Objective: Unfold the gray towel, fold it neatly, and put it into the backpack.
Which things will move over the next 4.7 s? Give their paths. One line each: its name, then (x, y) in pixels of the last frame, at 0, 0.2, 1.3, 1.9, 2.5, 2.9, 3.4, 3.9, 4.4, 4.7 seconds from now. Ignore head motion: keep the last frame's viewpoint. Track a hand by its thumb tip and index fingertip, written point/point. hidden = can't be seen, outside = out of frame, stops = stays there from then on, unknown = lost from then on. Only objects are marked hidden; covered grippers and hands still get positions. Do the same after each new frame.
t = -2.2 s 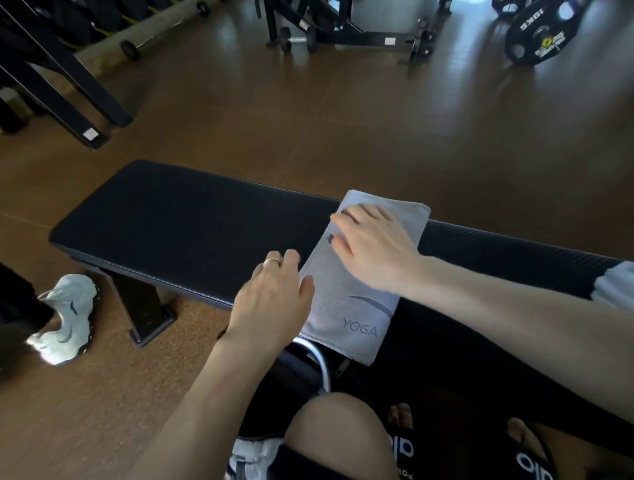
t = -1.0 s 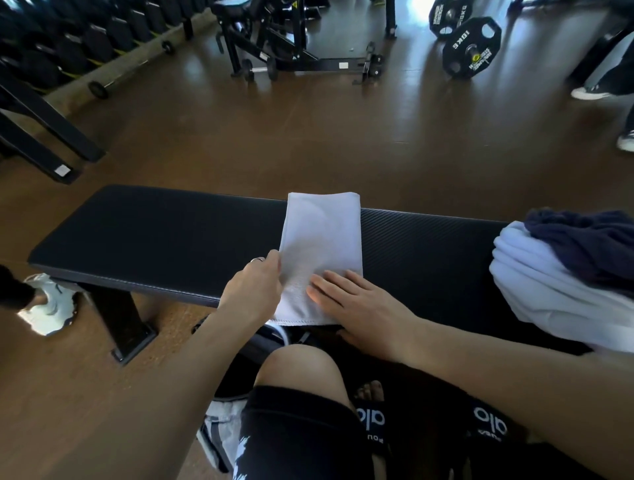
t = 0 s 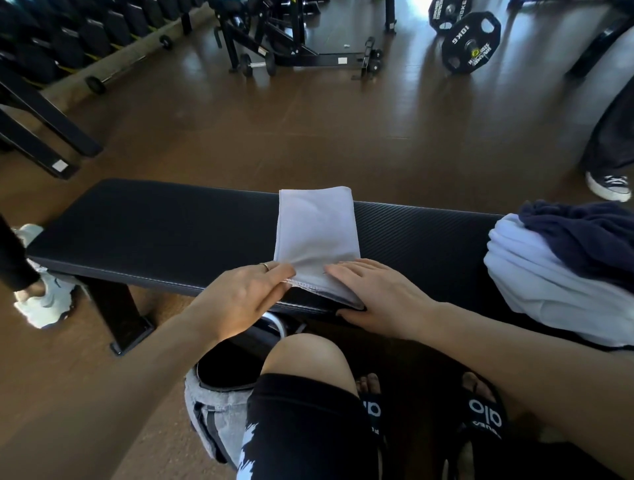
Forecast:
left hand: (287, 286)/(293, 275) (285, 278)/(285, 274) (292, 240)/(278, 246) (304, 258)/(308, 253) (291, 269)/(294, 262) (282, 245)/(278, 247) (281, 249)/(291, 229) (299, 272)/(305, 237) (288, 246)/(290, 244) (286, 253)/(278, 255)
right hand: (339, 307)/(325, 265) (349, 281)/(341, 275) (349, 239)/(357, 228) (336, 256)/(344, 258) (347, 251)/(359, 255) (338, 225)/(352, 230) (345, 224)/(345, 221) (347, 254)/(337, 237) (341, 228)/(333, 225) (339, 233)/(336, 237)

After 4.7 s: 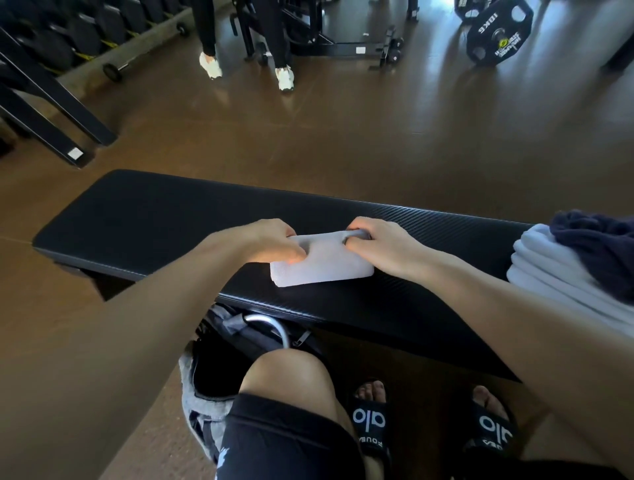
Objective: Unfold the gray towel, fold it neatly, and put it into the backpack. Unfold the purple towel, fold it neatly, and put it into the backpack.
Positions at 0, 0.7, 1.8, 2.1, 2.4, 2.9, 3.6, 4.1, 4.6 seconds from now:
light gray towel: (323, 259) (316, 289) hidden hidden hidden hidden hidden hidden hidden
purple towel: (599, 247) (599, 247) (599, 247) (599, 247) (599, 247) (599, 247) (599, 247) (633, 253) (455, 165)
gray and black backpack: (218, 386) (218, 386) (202, 439) (203, 435) (214, 437) (210, 392) (169, 385) stops
left hand: (291, 258)/(283, 259) (295, 298)/(304, 282) (167, 377)/(155, 354) (168, 380)/(161, 353) (150, 369)/(156, 340) (162, 359)/(154, 368) (508, 280)/(510, 241) (589, 251)/(601, 215) (405, 101)/(419, 101)
right hand: (349, 238)/(345, 243) (330, 278)/(313, 250) (225, 390)/(231, 382) unknown

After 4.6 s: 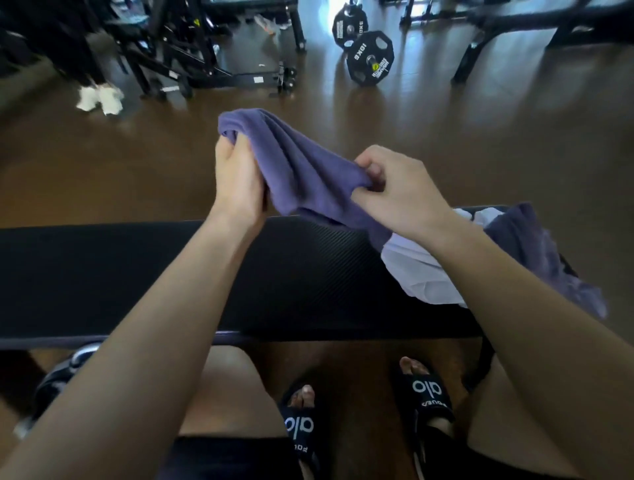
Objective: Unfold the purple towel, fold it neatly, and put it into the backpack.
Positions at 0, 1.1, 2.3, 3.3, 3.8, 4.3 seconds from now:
purple towel: (302, 173) (227, 269) (225, 261) (178, 184) (233, 268) (258, 268)
left hand: (249, 128)/(261, 127) (215, 211)/(209, 200) (176, 233)/(176, 244) (98, 199)/(80, 189) (150, 309)/(131, 308) (179, 239)/(181, 223)
right hand: (358, 191)/(356, 178) (185, 191)/(200, 191) (255, 206)/(274, 216) (246, 215)/(270, 201) (281, 333)/(287, 320) (211, 268)/(218, 239)

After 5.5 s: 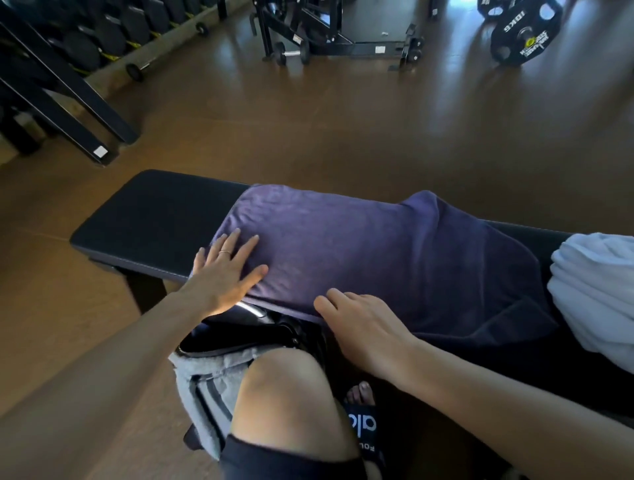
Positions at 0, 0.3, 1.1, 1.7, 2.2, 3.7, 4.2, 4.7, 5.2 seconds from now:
purple towel: (371, 262) (374, 268) (378, 261) (379, 265) (375, 266) (374, 271) (332, 262) (346, 264) (346, 264)
left hand: (265, 268)/(254, 234) (259, 284)/(242, 238) (479, 350)/(466, 319) (481, 369)/(482, 333) (517, 356)/(502, 334) (302, 243)/(290, 219) (261, 240)/(251, 219) (505, 372)/(519, 311) (501, 386)/(540, 340)
right hand: (348, 337)/(329, 321) (352, 376)/(339, 363) (490, 242)/(488, 228) (483, 223)/(483, 231) (514, 215)/(511, 213) (353, 242)/(354, 217) (326, 232)/(332, 207) (467, 220)/(469, 213) (462, 220)/(468, 205)

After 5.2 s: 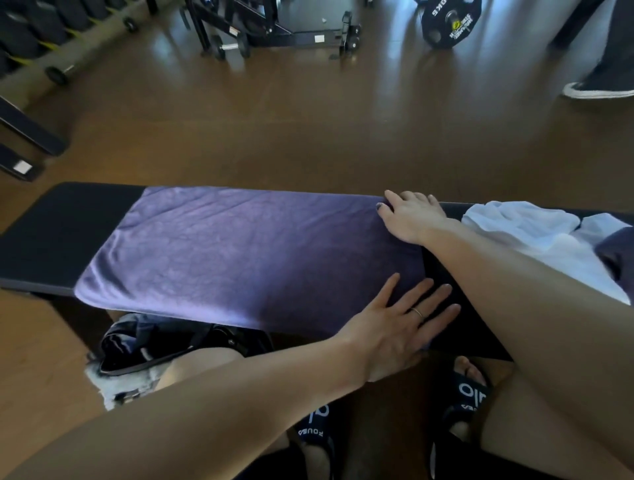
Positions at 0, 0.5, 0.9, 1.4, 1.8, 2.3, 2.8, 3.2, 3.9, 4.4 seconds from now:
purple towel: (267, 257) (267, 257) (267, 257) (267, 257) (268, 256) (216, 248) (198, 247) (209, 270) (189, 215) (302, 230)
left hand: (421, 355)/(450, 307) (275, 211)/(264, 189) (202, 193)/(196, 188) (386, 266)/(366, 243) (435, 347)/(441, 322) (217, 242)/(207, 261) (52, 287)/(58, 303) (76, 286)/(84, 295) (71, 218)/(55, 203) (324, 185)/(325, 185)
right hand: (382, 202)/(389, 188) (328, 221)/(332, 195) (328, 216)/(332, 199) (406, 191)/(413, 194) (405, 186)/(404, 176) (340, 157)/(324, 146) (153, 149)/(151, 150) (169, 183)/(170, 186) (232, 122)/(230, 107) (344, 181)/(337, 172)

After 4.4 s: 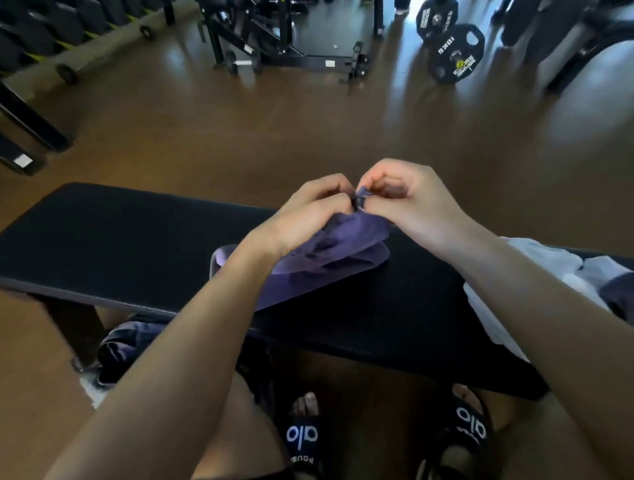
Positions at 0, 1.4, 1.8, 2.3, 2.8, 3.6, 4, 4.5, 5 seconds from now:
purple towel: (322, 252) (332, 259) (330, 252) (320, 251) (318, 246) (307, 239) (306, 239) (300, 241) (299, 241)
left hand: (348, 211)/(348, 210) (360, 210)/(357, 215) (331, 205)/(313, 222) (282, 240)/(278, 238) (246, 245)/(236, 244) (204, 199)/(203, 195) (204, 198)/(193, 195) (182, 192)/(185, 183) (183, 182)/(189, 174)
right hand: (367, 208)/(362, 200) (375, 205)/(369, 198) (382, 186)/(378, 179) (390, 176)/(387, 165) (397, 172)/(398, 161) (409, 176)/(396, 152) (417, 174)/(404, 164) (398, 180)/(396, 173) (399, 176)/(396, 176)

